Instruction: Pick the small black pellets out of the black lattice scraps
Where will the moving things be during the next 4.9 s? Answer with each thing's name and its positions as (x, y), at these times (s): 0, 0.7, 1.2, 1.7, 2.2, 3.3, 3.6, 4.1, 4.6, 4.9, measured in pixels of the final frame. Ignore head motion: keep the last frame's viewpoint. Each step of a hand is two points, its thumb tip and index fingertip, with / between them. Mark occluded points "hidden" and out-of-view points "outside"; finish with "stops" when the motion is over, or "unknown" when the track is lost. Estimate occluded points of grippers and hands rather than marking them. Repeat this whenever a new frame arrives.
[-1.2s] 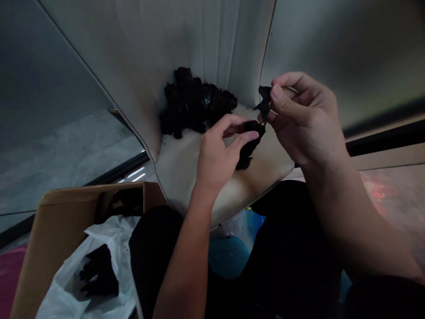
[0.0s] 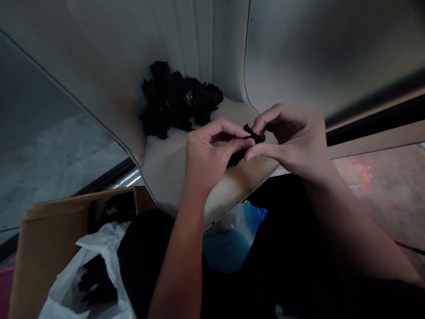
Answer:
black lattice scrap strip: (246, 144) (251, 139) (253, 141) (239, 138) (239, 138) (247, 130) (251, 133) (255, 155) (260, 159) (267, 154)
small black pellet: hidden hidden hidden hidden hidden hidden hidden (244, 129) (234, 126) (241, 134)
left hand: (251, 134)/(250, 140) (255, 133)/(252, 132) (263, 132)/(256, 122) (253, 124)/(237, 119) (257, 121)/(232, 123) (237, 109)/(231, 111) (250, 113)/(251, 117) (256, 120)/(248, 122) (244, 116)/(228, 120) (251, 123)/(241, 120)
right hand: (241, 159)/(253, 136) (240, 160)/(261, 138) (238, 147)/(251, 130) (243, 139)/(247, 124) (242, 128)/(253, 126) (255, 107)/(259, 114) (260, 110)/(258, 113) (240, 139)/(248, 137) (245, 139)/(258, 152) (256, 125)/(269, 143)

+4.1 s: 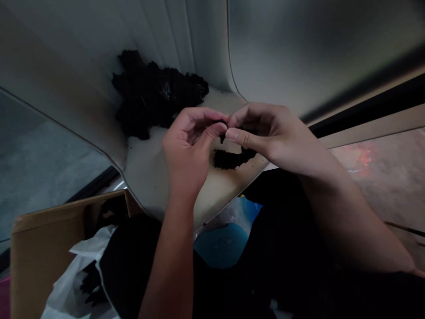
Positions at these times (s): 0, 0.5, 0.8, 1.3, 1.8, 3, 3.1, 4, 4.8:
black lattice scrap strip: (236, 156) (241, 161) (249, 154) (267, 136) (239, 150) (223, 129) (222, 127) (231, 126) (233, 147)
small black pellet: (222, 127) (210, 124) (218, 132) (196, 151) (191, 161) (180, 148) stops
left hand: (233, 115)/(226, 118) (215, 113)/(201, 117) (226, 120)/(218, 116) (197, 155)/(202, 131) (194, 167)/(197, 154) (227, 116)/(223, 121) (241, 122)/(227, 128) (245, 121)/(245, 133) (242, 128)/(250, 143)
right hand: (216, 140)/(229, 135) (225, 138)/(239, 152) (236, 121)/(252, 141) (279, 91)/(275, 102) (222, 155)/(219, 133) (215, 126)/(233, 127) (216, 134)/(237, 134) (230, 128)/(244, 145) (234, 136)/(251, 152)

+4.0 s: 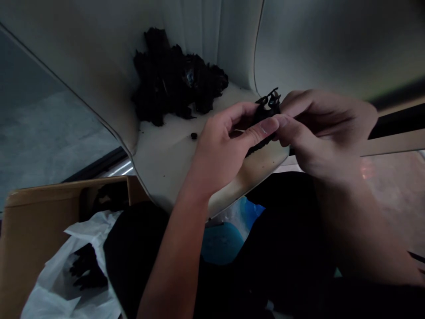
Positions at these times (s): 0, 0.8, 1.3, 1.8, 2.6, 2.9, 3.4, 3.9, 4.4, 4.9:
black lattice scrap strip: (266, 117) (268, 138) (263, 120) (256, 117) (268, 116) (279, 120) (261, 126) (314, 109) (266, 124) (259, 112)
small black pellet: hidden hidden hidden hidden hidden hidden hidden (219, 135) (200, 148) (205, 145)
left hand: (282, 113)/(280, 127) (281, 120)/(288, 136) (300, 119)/(256, 126) (301, 126)/(255, 128) (292, 112)/(276, 121) (279, 123)/(281, 134) (245, 124)/(256, 113) (220, 139)/(225, 134) (203, 149)/(204, 147) (268, 119)/(256, 122)
right hand: (266, 119)/(278, 138) (275, 126)/(289, 145) (277, 127)/(276, 103) (254, 120)/(271, 118) (270, 112)/(277, 119) (283, 101)/(285, 111) (284, 99)/(280, 107) (337, 63)/(356, 69) (264, 105)/(276, 109) (263, 90)/(266, 102)

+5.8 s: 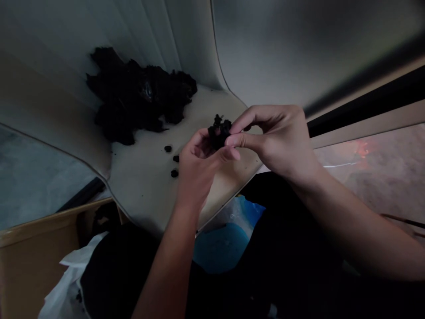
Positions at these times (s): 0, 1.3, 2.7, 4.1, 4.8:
black lattice scrap strip: (220, 133) (236, 126) (234, 138) (232, 130) (247, 123)
small black pellet: hidden hidden (207, 138) (191, 138) (221, 136)
left hand: (246, 143)/(226, 136) (226, 137)/(231, 138) (203, 129)/(212, 132) (193, 138)/(195, 130) (224, 131)/(218, 131)
right hand: (214, 134)/(232, 140) (217, 95)/(238, 120) (215, 119)/(247, 125) (229, 97)/(262, 119) (239, 85)/(274, 103)

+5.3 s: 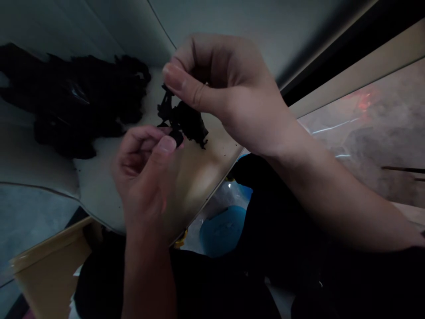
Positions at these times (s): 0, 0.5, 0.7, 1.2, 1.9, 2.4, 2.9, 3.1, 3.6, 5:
black lattice scrap strip: (185, 117) (194, 80) (226, 61) (173, 114) (138, 134) (132, 137) (140, 148) (146, 151) (134, 144) (119, 158)
small black pellet: (175, 138) (148, 139) (86, 134) (146, 165) hidden hidden hidden hidden hidden hidden
left hand: (179, 134)/(170, 135) (138, 135)/(133, 136) (92, 135)/(83, 133) (155, 167)/(152, 163) (150, 133)/(147, 140) (122, 123)/(133, 126) (175, 161)/(160, 150) (183, 167)/(166, 157) (160, 146)/(154, 152) (132, 183)/(143, 169)
right hand: (152, 71)/(191, 87) outside/(237, 8) outside (123, 69)/(177, 83) (91, 118)/(138, 107) (115, 143)/(149, 113) (126, 173)/(159, 111) (123, 179)/(163, 112) (120, 173)/(171, 103) (109, 215)/(175, 108)

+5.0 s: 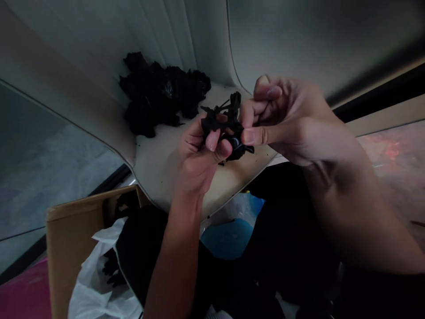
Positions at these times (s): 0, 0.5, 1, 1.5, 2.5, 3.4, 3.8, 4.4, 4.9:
black lattice scrap strip: (227, 128) (231, 137) (228, 130) (226, 129) (234, 120) (259, 114) (250, 120) (224, 126) (235, 136)
small black pellet: hidden hidden hidden hidden hidden (194, 151) (203, 144) hidden hidden
left hand: (241, 142)/(217, 146) (236, 145)/(215, 155) (246, 123)/(220, 123) (246, 130)/(226, 126) (256, 132)/(242, 138) (197, 154)/(200, 147) (204, 150)/(209, 149) (219, 111)/(208, 116) (256, 121)/(232, 123)
right hand: (233, 153)/(273, 106) (233, 158)/(265, 118) (231, 132)/(232, 121) (220, 122)/(232, 124) (225, 109)/(243, 118) (257, 96)/(271, 99) (241, 98)/(254, 103) (203, 108)/(222, 98) (219, 122)/(231, 121)

